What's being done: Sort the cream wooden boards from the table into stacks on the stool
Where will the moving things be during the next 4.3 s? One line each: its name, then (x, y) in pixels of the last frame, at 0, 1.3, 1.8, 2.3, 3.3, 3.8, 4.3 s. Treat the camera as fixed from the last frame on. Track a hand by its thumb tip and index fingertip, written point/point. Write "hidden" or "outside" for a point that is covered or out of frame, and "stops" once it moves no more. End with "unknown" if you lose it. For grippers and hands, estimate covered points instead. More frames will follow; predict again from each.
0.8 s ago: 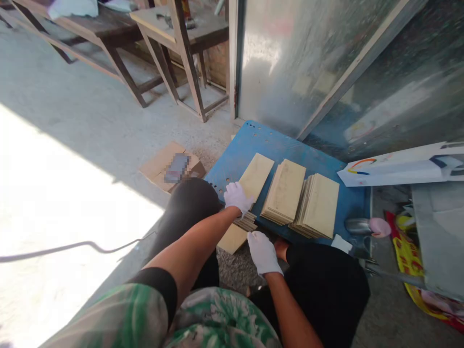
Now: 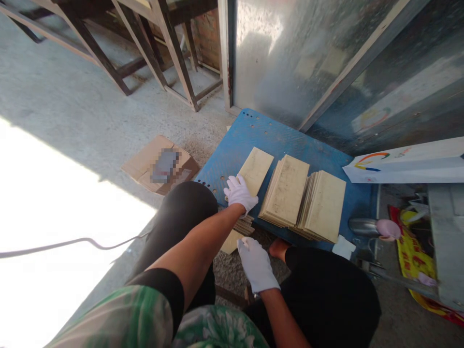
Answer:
cream wooden board: (252, 174) (252, 176) (245, 190) (264, 227) (262, 228) (243, 241) (239, 254)
left hand: (257, 199)/(239, 176) (253, 206)/(236, 175) (258, 222)/(252, 214) (261, 281)/(243, 227) (253, 254)/(238, 210) unknown
right hand: (241, 241)/(240, 245) (242, 238)/(241, 242) (261, 221)/(253, 222) (290, 223)/(278, 215) (282, 229)/(274, 224) (257, 240)/(253, 231) (241, 252)/(239, 244)

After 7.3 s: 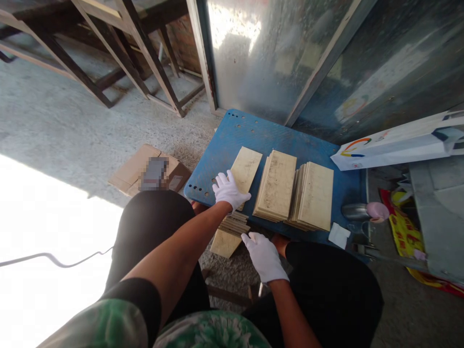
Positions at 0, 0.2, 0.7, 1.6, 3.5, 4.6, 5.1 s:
cream wooden board: (243, 173) (243, 173) (243, 173) (247, 193) (237, 254) hidden (231, 248)
left hand: (248, 194)/(228, 171) (251, 196)/(230, 171) (249, 195)/(232, 170) (252, 240)/(229, 199) (231, 244)/(235, 236) unknown
right hand: (245, 235)/(247, 237) (243, 236)/(247, 235) (242, 236)/(246, 234) (268, 217)/(259, 212) (244, 244)/(241, 236) (247, 243)/(253, 237) (247, 241)/(250, 242)

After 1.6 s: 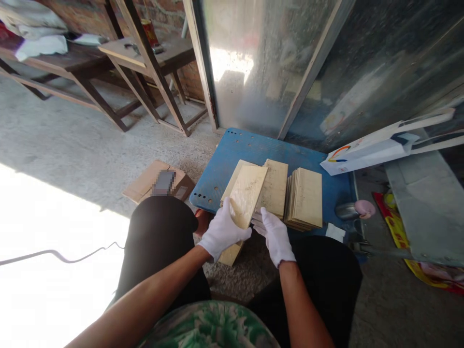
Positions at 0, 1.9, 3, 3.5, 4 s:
cream wooden board: (245, 195) (238, 248) hidden (233, 250) (229, 250)
left hand: (251, 233)/(230, 200) (232, 236)/(235, 232) unknown
right hand: (263, 211)/(256, 210) (244, 237)/(242, 232) (248, 241)/(254, 237) (247, 239)/(251, 242) (250, 237)/(251, 240)

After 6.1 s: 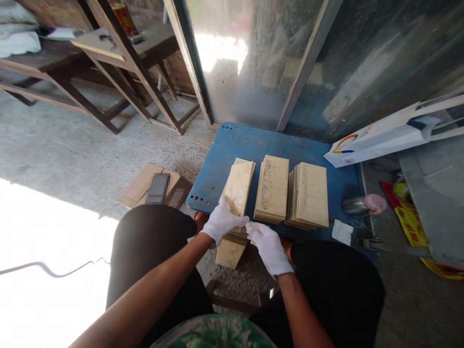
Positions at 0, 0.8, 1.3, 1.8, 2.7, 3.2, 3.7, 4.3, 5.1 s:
cream wooden board: (236, 190) (267, 228) (263, 228) (246, 245) (233, 262) (232, 257) stops
left hand: (249, 225)/(233, 202) (261, 271)/(243, 221) (260, 268)/(237, 218) unknown
right hand: (248, 226)/(246, 223) (284, 218)/(275, 216) (276, 222)/(269, 218) (255, 236)/(250, 229) (248, 256)/(253, 247) (249, 250)/(255, 246) (249, 248)/(254, 245) (249, 248)/(253, 241) (237, 254)/(241, 248)

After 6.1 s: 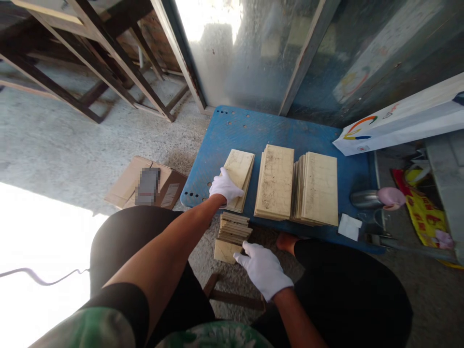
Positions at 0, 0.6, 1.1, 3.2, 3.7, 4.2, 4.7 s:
cream wooden board: (236, 174) (245, 202) (252, 219) (234, 250) (229, 253) stops
left hand: (240, 204)/(231, 183) (254, 245)/(228, 206) (261, 267)/(232, 218) (235, 250)/(235, 249) (244, 226)/(241, 226) (245, 198)/(225, 182) (249, 196)/(227, 175)
right hand: (237, 256)/(242, 246) (257, 225)/(251, 219) (265, 233)/(259, 232) (249, 252)/(252, 251) (248, 250)/(251, 246) (242, 255)/(244, 253) (238, 256)/(241, 252)

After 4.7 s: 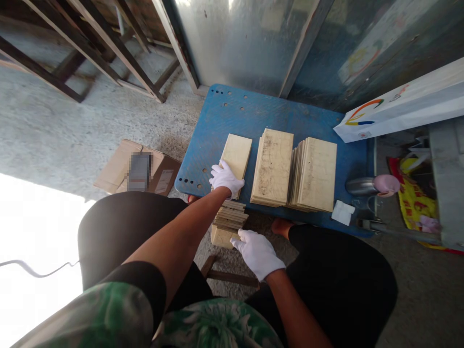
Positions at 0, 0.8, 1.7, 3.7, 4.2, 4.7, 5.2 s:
cream wooden board: (234, 161) (227, 172) (244, 220) (229, 241) (224, 241) stops
left hand: (245, 182)/(223, 161) (239, 191)/(220, 177) (247, 229)/(219, 191) unknown
right hand: (233, 240)/(236, 236) (237, 225)/(240, 219) (256, 219)/(250, 212) (241, 235)/(245, 236) (239, 236)/(242, 236) (233, 239)/(236, 232) (232, 239)/(236, 232)

